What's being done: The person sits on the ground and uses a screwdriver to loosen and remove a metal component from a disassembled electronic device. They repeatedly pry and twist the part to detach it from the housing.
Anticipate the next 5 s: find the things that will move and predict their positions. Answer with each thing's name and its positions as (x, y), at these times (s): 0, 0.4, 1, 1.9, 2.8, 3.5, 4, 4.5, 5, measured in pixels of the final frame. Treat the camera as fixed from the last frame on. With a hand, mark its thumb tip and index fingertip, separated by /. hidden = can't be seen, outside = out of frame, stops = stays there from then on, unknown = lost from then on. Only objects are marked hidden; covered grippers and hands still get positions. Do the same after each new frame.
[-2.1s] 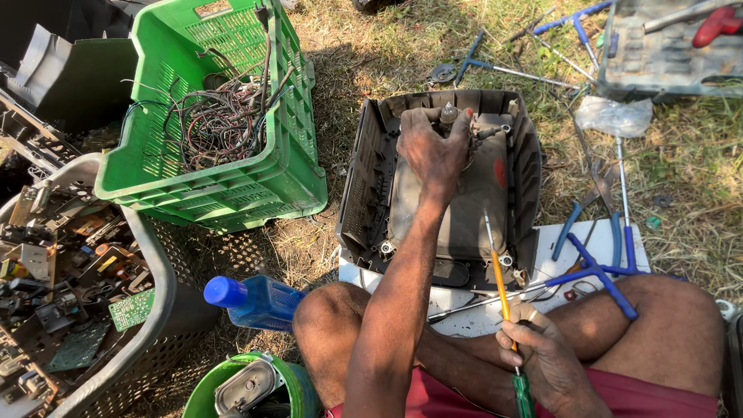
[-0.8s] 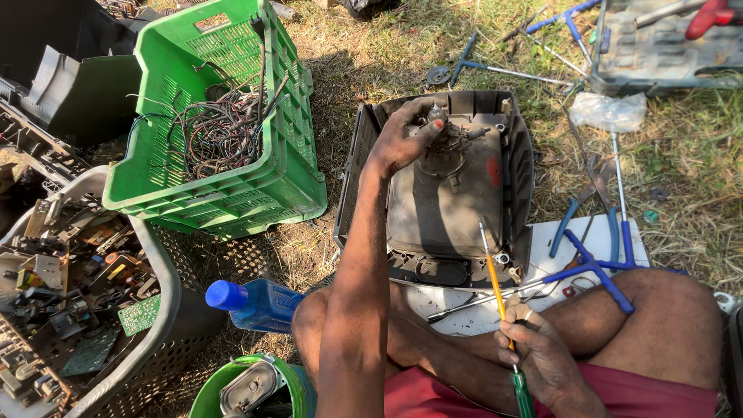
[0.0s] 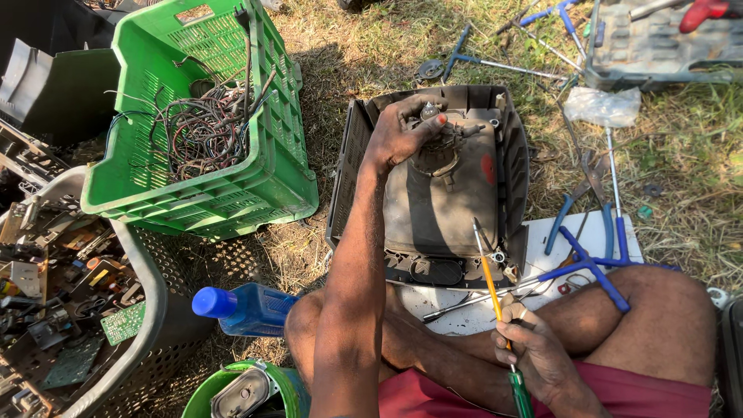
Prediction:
screwdriver with yellow shaft and green handle: (499, 316) (500, 316) (532, 273) (504, 187) (456, 285) (456, 299) (444, 290) (338, 279) (383, 301)
small metal ring clamp: (431, 118) (429, 118) (430, 119) (418, 105) (260, 183) (286, 184) (283, 183) (67, 277) hidden
left hand: (446, 121)/(444, 104) (435, 122)/(442, 101) (435, 124)/(423, 102) (425, 114)/(404, 103) (262, 190)/(258, 180) (290, 195)/(284, 183) (287, 194)/(281, 181) (73, 289)/(62, 279) (60, 295)/(50, 304)
right hand: (503, 326)/(505, 322) (502, 325)/(504, 321) (525, 276)/(514, 256) (505, 195)/(492, 170) (456, 290)/(445, 273) (453, 306)/(442, 280) (445, 302)/(434, 268) (350, 295)/(325, 266) (391, 318)/(374, 295)

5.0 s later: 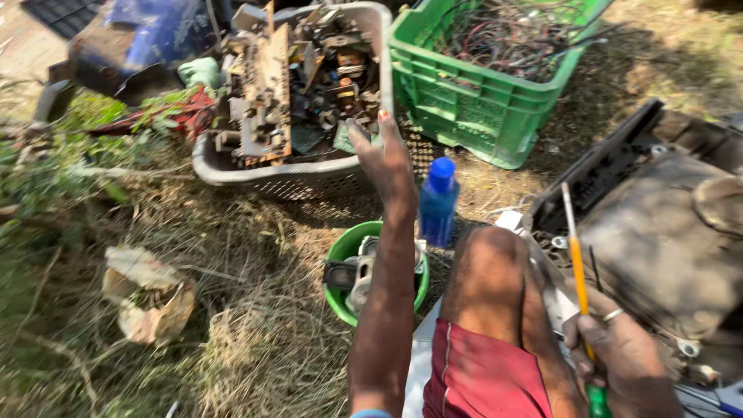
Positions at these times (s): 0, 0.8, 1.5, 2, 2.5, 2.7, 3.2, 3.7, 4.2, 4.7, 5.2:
screwdriver with yellow shaft and green handle: (583, 307) (707, 352) (720, 370) (708, 356) outside outside outside outside outside outside outside
left hand: (387, 111)/(364, 112) outside outside outside outside outside outside outside outside/(736, 150) outside/(740, 143) outside
right hand: (586, 326)/(570, 295) outside/(696, 379) outside/(709, 394) (677, 414)/(698, 381) outside outside outside outside outside outside outside

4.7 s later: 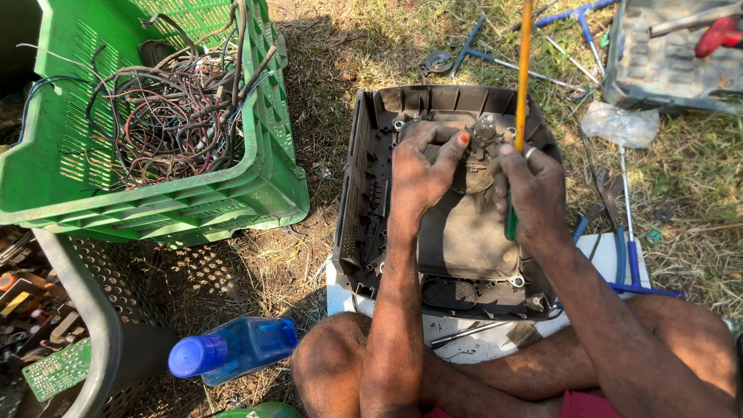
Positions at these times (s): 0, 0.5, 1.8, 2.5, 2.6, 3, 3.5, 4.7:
screwdriver with yellow shaft and green handle: (521, 116) (545, 98) (550, 98) (553, 106) (558, 103) (554, 100) (554, 109) (552, 297)
left hand: (469, 137)/(462, 134) (468, 131)/(466, 127) (469, 123)/(468, 121) (468, 117)/(470, 118) (469, 124)/(470, 126) (473, 133)/(472, 120) (487, 162)/(471, 118) (503, 193)/(486, 133)
right hand: (501, 152)/(496, 170) (503, 131)/(506, 132) (502, 133)/(508, 136) (498, 140)/(504, 141) (502, 133)/(507, 134) (505, 129)/(508, 130) (517, 148)/(516, 140) (565, 342)/(555, 303)

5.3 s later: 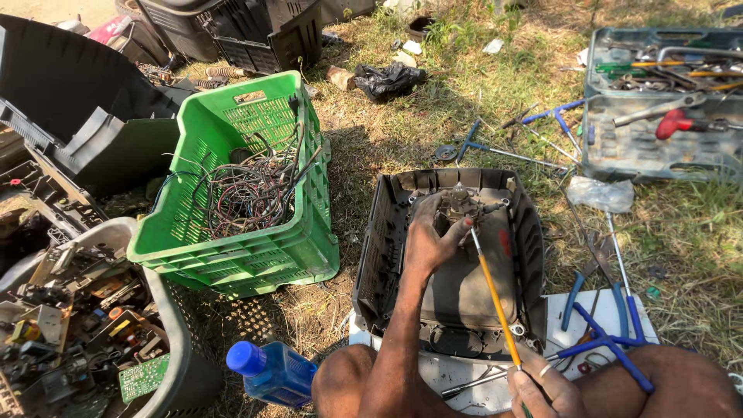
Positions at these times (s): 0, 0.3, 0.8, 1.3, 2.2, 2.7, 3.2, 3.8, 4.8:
screwdriver with yellow shaft and green handle: (507, 334) (546, 328) (556, 298) (566, 254) (538, 245) (516, 256) (543, 249) (556, 280) (542, 323)
left hand: (473, 222)/(441, 194) (488, 206)/(464, 187) (477, 213)/(461, 193) (456, 215)/(458, 194) (417, 251)/(418, 239) (413, 255)/(415, 241) (435, 244)/(426, 227) (490, 201)/(468, 187) (490, 192)/(467, 186)
right hand: (520, 382)/(512, 348) (556, 384)/(548, 350) (569, 342)/(558, 298) (570, 310)/(575, 269) (542, 296)/(549, 256) (531, 310)/(533, 269) (549, 295)/(552, 259) (563, 320)/(558, 289) (553, 367)/(548, 333)

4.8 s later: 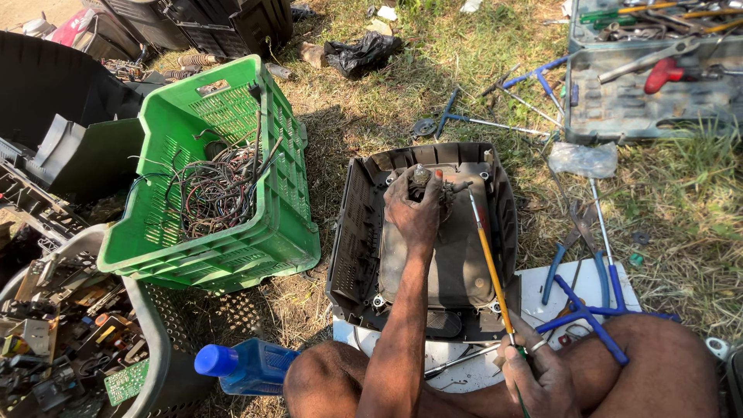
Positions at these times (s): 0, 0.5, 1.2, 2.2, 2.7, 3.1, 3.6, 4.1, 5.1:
screwdriver with yellow shaft and green handle: (503, 308) (506, 302) (496, 299) (481, 298) stops
left hand: (442, 176)/(420, 170) (427, 184)/(435, 166) (415, 203)/(402, 169) (380, 185)/(383, 171) (377, 181)/(377, 172) (373, 178)/(373, 169) (375, 176)/(377, 168) (378, 176)/(380, 168) (388, 180)/(378, 157)
right hand: (511, 353)/(509, 317) (516, 345)/(513, 309) (487, 351)/(500, 314) (409, 178)/(404, 166) (412, 175)/(412, 169) (411, 171)/(408, 167) (416, 167)/(410, 166) (415, 169)/(410, 167) (412, 170)/(404, 160)

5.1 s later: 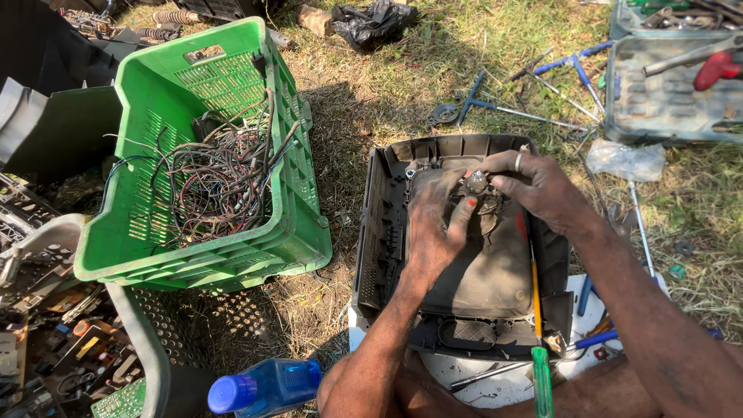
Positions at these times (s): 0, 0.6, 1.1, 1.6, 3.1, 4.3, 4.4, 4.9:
left hand: (475, 199)/(462, 169) (464, 193)/(466, 179) (470, 195)/(467, 188) (479, 200)/(472, 196) (372, 219)/(373, 226) (471, 219)/(452, 173) (478, 217)/(461, 175) (490, 219)/(468, 186)
right hand: (493, 184)/(481, 170) (500, 202)/(493, 186) (498, 185)/(497, 180) (479, 169)/(477, 170) (558, 222)/(576, 227) (543, 272)/(547, 254) (556, 325)/(564, 306) (550, 377)/(536, 373)

